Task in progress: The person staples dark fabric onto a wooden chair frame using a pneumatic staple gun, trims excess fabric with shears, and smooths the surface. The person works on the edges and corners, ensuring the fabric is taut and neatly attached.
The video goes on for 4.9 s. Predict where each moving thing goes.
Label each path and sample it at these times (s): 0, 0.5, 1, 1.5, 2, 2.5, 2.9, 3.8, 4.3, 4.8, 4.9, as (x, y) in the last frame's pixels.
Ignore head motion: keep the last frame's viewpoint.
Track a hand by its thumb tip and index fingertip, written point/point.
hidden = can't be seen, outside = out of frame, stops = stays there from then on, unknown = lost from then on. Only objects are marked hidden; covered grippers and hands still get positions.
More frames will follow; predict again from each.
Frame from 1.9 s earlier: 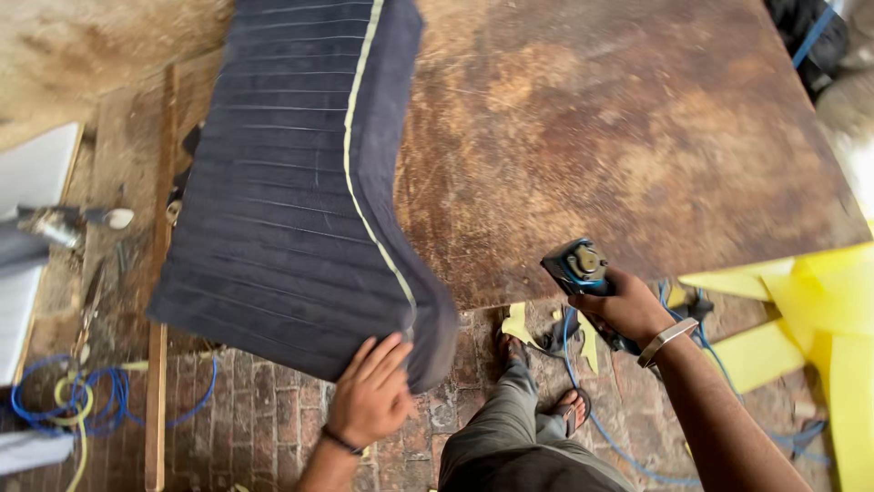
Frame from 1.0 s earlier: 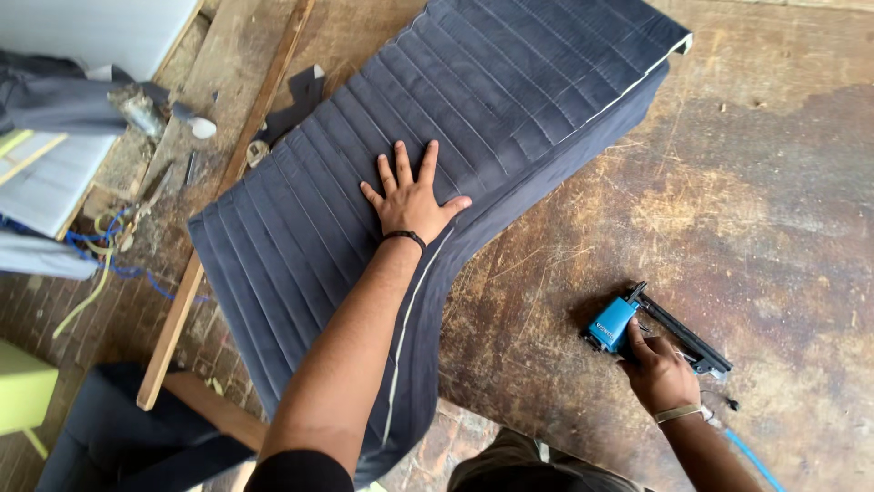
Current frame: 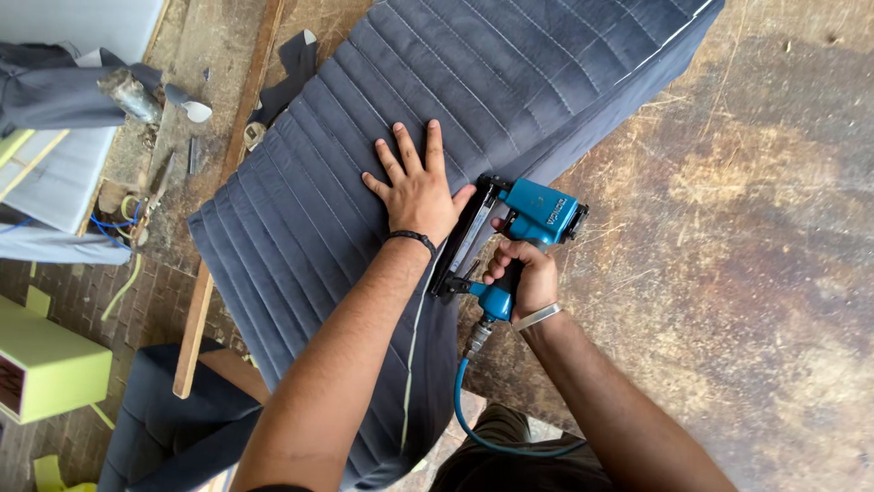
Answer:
dark grey quilted chair panel: (410, 164) (405, 166) (407, 160) (408, 160) (414, 149) (409, 154) (407, 148) (395, 152) (386, 150) (379, 155) (379, 152)
blue pneumatic staple gun: (508, 239) (507, 241) (502, 244) (485, 255) (498, 248) (471, 264) (466, 272) (458, 297) (456, 304) stops
left hand: (466, 194)/(430, 123) (460, 197)/(435, 125) (435, 214)/(410, 139) (432, 219)/(407, 148) (428, 239)/(386, 166) (422, 240)/(385, 170) (415, 249)/(394, 179) (404, 275)/(357, 219) (398, 293)/(352, 218) (399, 312)/(354, 245) (397, 318)/(353, 252)
right hand: (502, 244)/(491, 226) (501, 241)/(488, 225) (495, 247)/(482, 231) (478, 264)/(465, 247) (489, 256)/(474, 241) (466, 271)/(454, 259) (466, 282)/(452, 270) (454, 311)/(436, 300) (449, 316)/(434, 308) stops

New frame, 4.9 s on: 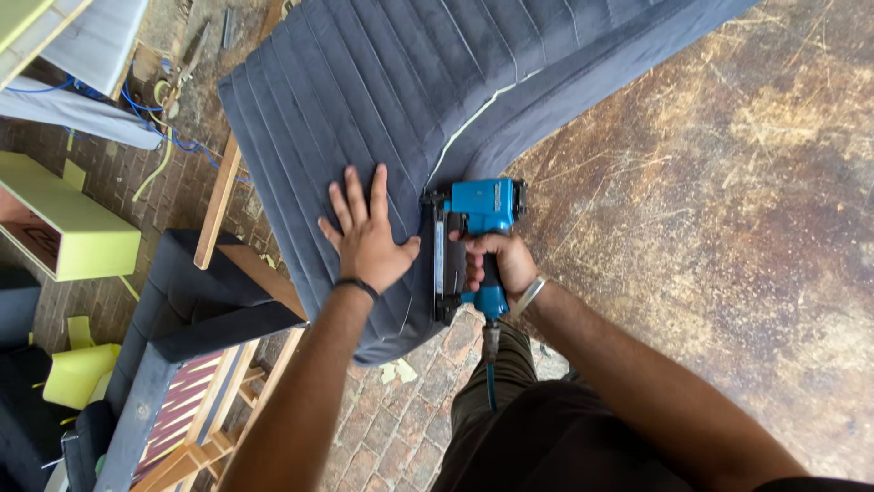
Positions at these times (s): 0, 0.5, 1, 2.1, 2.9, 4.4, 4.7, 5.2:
dark grey quilted chair panel: (417, 57) (403, 62) (381, 70) (384, 98) (379, 105) (428, 14) outside outside
blue pneumatic staple gun: (475, 235) (462, 254) (459, 271) (458, 290) (455, 297) (517, 306) (607, 251) (702, 38)
left hand: (413, 242)/(376, 166) (414, 249)/(374, 167) (405, 260)/(359, 191) (411, 278)/(362, 205) (402, 260)/(374, 201) (421, 240)/(377, 191) (451, 163)/(413, 104) outside
right hand: (469, 248)/(453, 239) (463, 262)/(448, 256) (459, 283)/(444, 275) (460, 297)/(445, 289) (464, 305)/(447, 288) (523, 317)/(540, 303) (585, 266)/(613, 255) (662, 81)/(680, 87)

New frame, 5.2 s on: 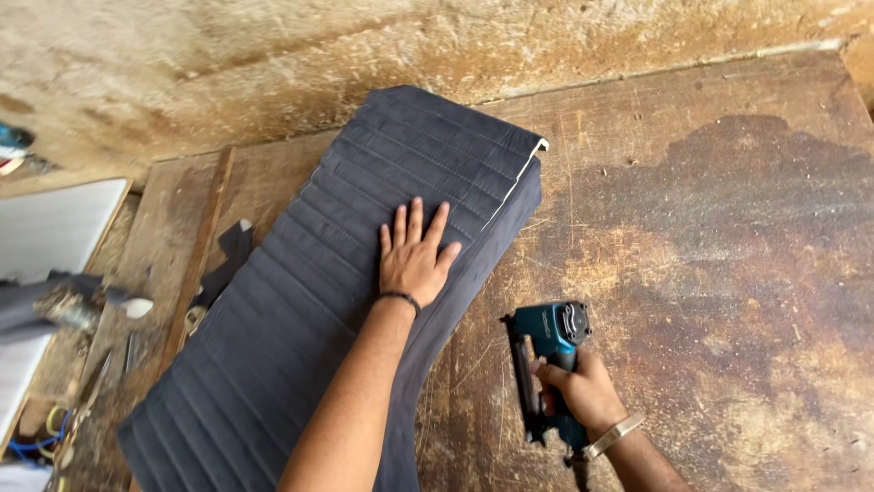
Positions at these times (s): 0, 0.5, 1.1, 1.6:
dark grey quilted chair panel: (348, 294) (359, 258) (394, 326) (382, 377)
blue pneumatic staple gun: (550, 362) (599, 318) (708, 376) (706, 416)
left hand: (457, 245)/(443, 204) (544, 146)/(522, 133) (640, 400)/(619, 373) outside/(610, 464)
right hand: (538, 371)/(550, 368) (584, 357)/(590, 312) (679, 407)/(693, 373) (622, 474)/(605, 464)

